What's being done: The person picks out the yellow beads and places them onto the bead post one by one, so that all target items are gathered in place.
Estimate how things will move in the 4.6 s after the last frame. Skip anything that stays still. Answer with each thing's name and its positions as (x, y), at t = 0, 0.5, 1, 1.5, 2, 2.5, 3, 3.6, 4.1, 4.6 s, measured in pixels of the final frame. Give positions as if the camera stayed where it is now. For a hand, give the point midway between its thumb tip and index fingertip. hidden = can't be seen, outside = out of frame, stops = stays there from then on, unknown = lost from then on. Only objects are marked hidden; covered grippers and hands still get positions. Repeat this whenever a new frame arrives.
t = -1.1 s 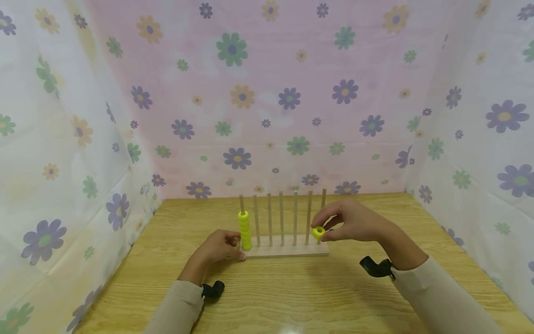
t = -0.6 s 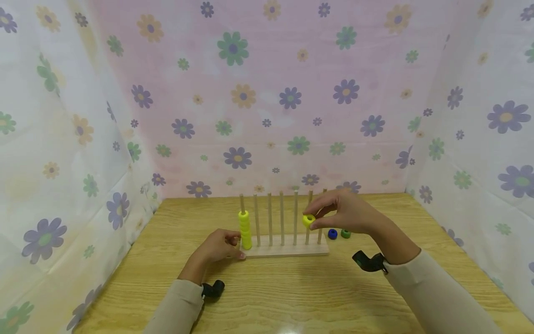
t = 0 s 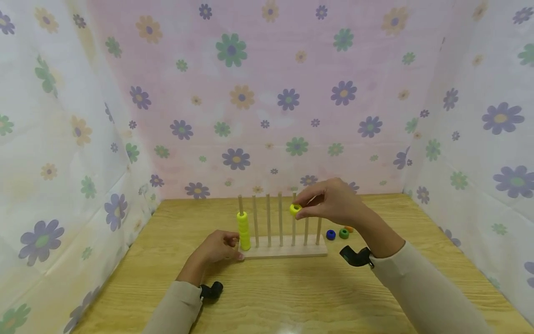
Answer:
yellow bead: (295, 210) (281, 203) (271, 199) (262, 196) (250, 191) (242, 192) (241, 192) (240, 193) (239, 194) (241, 210)
right hand: (300, 213) (286, 206) (276, 202) (267, 198) (255, 193) (247, 194) stops

